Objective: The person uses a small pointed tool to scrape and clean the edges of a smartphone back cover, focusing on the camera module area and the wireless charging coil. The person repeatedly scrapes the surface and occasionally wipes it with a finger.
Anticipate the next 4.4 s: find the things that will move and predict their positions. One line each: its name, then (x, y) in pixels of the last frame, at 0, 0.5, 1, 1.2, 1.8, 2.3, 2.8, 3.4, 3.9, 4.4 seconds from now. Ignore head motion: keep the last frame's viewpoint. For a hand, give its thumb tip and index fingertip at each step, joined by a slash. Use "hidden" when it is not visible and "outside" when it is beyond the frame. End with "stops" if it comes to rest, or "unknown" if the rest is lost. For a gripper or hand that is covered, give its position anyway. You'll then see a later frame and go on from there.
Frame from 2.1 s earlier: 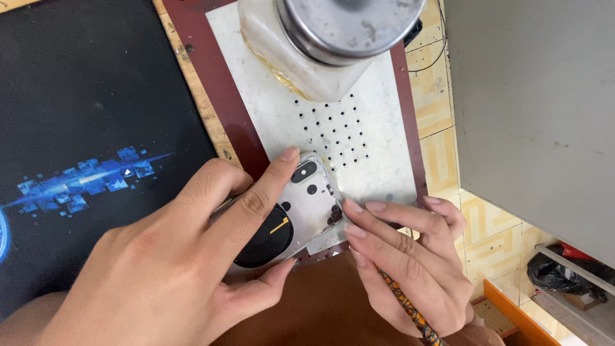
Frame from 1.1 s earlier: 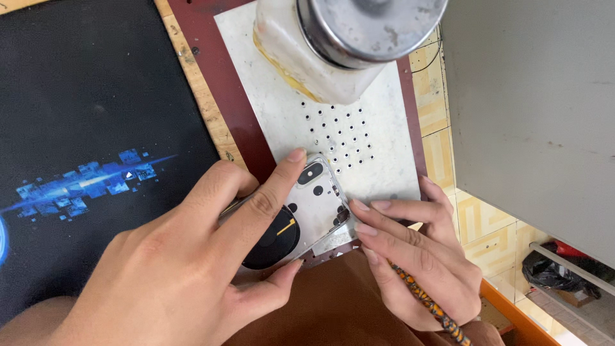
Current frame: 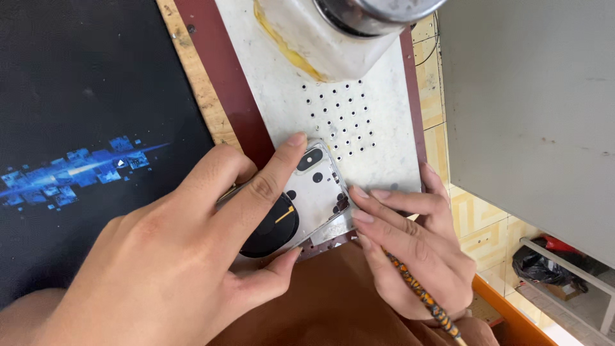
scraping tool with orange and black patterned handle: (407, 277) (388, 287) (397, 290) (407, 288) (413, 287) (416, 285) (418, 284) (409, 284) (415, 278) (416, 282)

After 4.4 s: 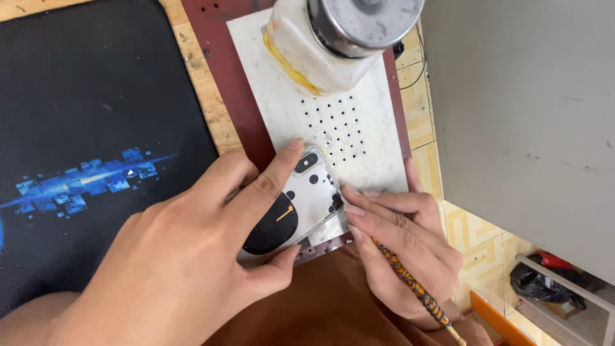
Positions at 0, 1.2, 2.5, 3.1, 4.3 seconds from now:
silver smartphone with exposed black charging coil: (287, 207) (287, 209) (290, 214) (291, 216) (299, 234)
scraping tool with orange and black patterned handle: (402, 271) (382, 266) (417, 337) (447, 308) (595, 328)
left hand: (289, 250)/(298, 146) (286, 250)/(298, 148) (288, 253)/(299, 152) (290, 252)/(300, 156) (286, 279)/(302, 179)
right hand: (354, 225)/(351, 212) (335, 219)/(334, 213) (365, 314)/(352, 298) (425, 297)/(406, 269) (527, 279)/(538, 247)

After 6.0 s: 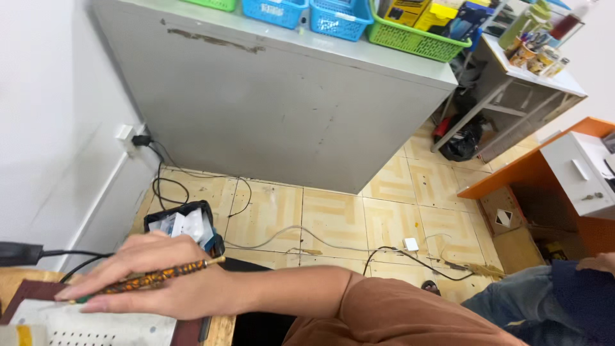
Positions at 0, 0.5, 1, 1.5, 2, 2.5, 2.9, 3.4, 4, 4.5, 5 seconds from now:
silver smartphone with exposed black charging coil: hidden hidden (147, 344) outside outside outside outside stops
scraping tool with orange and black patterned handle: (147, 280) (252, 267) (249, 280) outside outside outside outside outside outside outside outside
right hand: (110, 314)/(98, 299) (218, 284)/(207, 266) (203, 298)/(197, 288) outside outside outside outside outside outside outside outside

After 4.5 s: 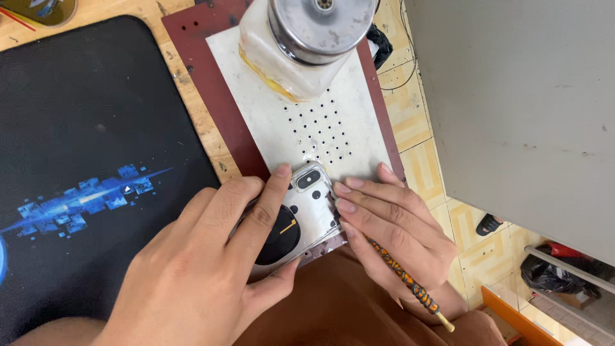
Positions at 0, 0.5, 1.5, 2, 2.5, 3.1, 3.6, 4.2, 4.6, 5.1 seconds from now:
scraping tool with orange and black patterned handle: (389, 259) (399, 264) (397, 267) (396, 271) (394, 271) (387, 271) (391, 268) stops

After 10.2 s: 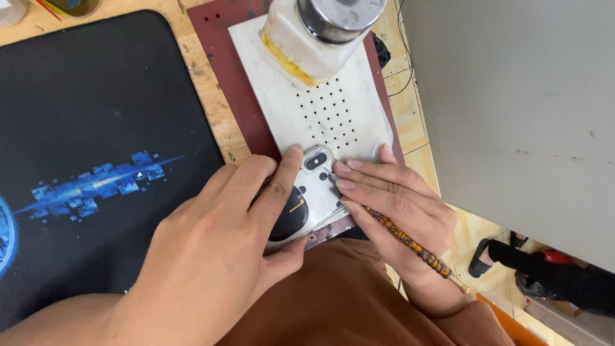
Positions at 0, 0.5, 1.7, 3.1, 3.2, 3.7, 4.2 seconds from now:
silver smartphone with exposed black charging coil: (301, 200) (300, 199) (301, 202) (299, 203) (300, 198) (331, 274) (329, 304)
scraping tool with orange and black patterned handle: (397, 232) (398, 234) (396, 233) (396, 234) (400, 230) outside (464, 299)
left hand: (299, 236)/(296, 152) (301, 240)/(295, 151) (300, 240)/(294, 152) (303, 244)/(294, 149) (301, 246)/(294, 150) (315, 291)/(331, 216) (312, 309)/(335, 251)
right hand: (345, 198)/(344, 184) (343, 198)/(342, 184) (340, 198)/(342, 184) (342, 199)/(341, 187) (349, 200)/(349, 190) outside/(542, 268) (362, 259)/(372, 245)

